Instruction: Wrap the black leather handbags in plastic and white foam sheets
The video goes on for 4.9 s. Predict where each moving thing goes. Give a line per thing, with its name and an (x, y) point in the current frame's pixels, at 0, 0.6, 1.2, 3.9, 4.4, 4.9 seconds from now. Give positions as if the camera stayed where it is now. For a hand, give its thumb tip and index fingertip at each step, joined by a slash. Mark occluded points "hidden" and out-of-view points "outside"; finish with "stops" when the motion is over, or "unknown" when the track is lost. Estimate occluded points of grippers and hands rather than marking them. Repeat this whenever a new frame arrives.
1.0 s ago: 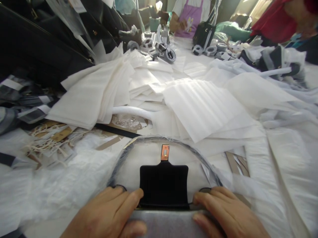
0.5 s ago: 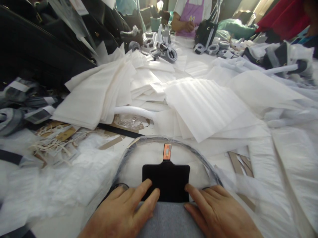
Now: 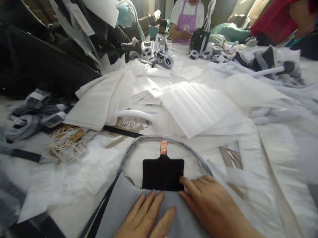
black leather handbag: (159, 217) (163, 237) outside hidden (159, 236) outside
thin translucent foam sheet: (152, 215) outside outside hidden hidden hidden
left hand: (161, 232)/(171, 211) outside/(176, 219) outside/(172, 224) unknown
right hand: (183, 191)/(179, 182) outside/(174, 210) (173, 192)/(167, 173) unknown

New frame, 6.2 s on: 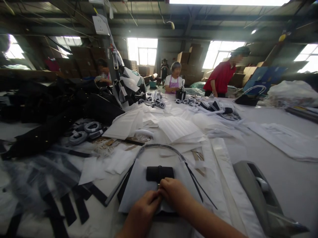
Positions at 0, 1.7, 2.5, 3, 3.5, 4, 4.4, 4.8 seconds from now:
black leather handbag: (160, 186) hidden (152, 183) (160, 188) (164, 189) (168, 189) (167, 187) (164, 188)
folded white foam pad: hidden hidden outside (156, 186) (157, 184) (155, 197) (156, 194) (157, 195)

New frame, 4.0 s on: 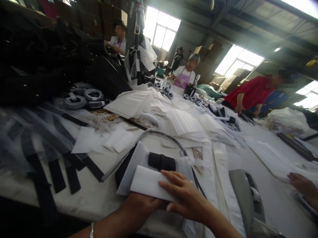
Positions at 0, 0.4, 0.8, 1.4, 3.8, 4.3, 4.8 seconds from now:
black leather handbag: (158, 176) (158, 175) (155, 175) (149, 170) (149, 170) (149, 172) (151, 169)
folded white foam pad: (157, 184) (157, 181) (158, 182) (162, 185) hidden (165, 183) (163, 181)
white foam tube: hidden hidden hidden hidden (218, 135) (317, 211) outside
left hand: (161, 204)/(169, 196) (161, 203)/(169, 197) (163, 203)/(168, 197) (164, 204)/(177, 185) unknown
right hand: (166, 207)/(159, 183) (168, 200)/(160, 182) (168, 200)/(160, 184) (169, 201)/(161, 189) (220, 133)/(218, 134) outside outside

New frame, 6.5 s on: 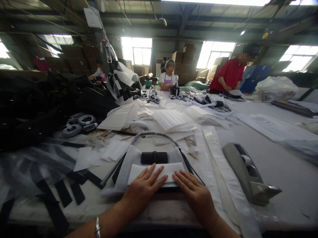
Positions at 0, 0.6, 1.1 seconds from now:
left hand: (155, 185)/(168, 177) (165, 185)/(175, 175) (164, 185)/(175, 177)
right hand: (183, 184)/(173, 176) (184, 185)/(173, 177) (184, 208)/(179, 203)

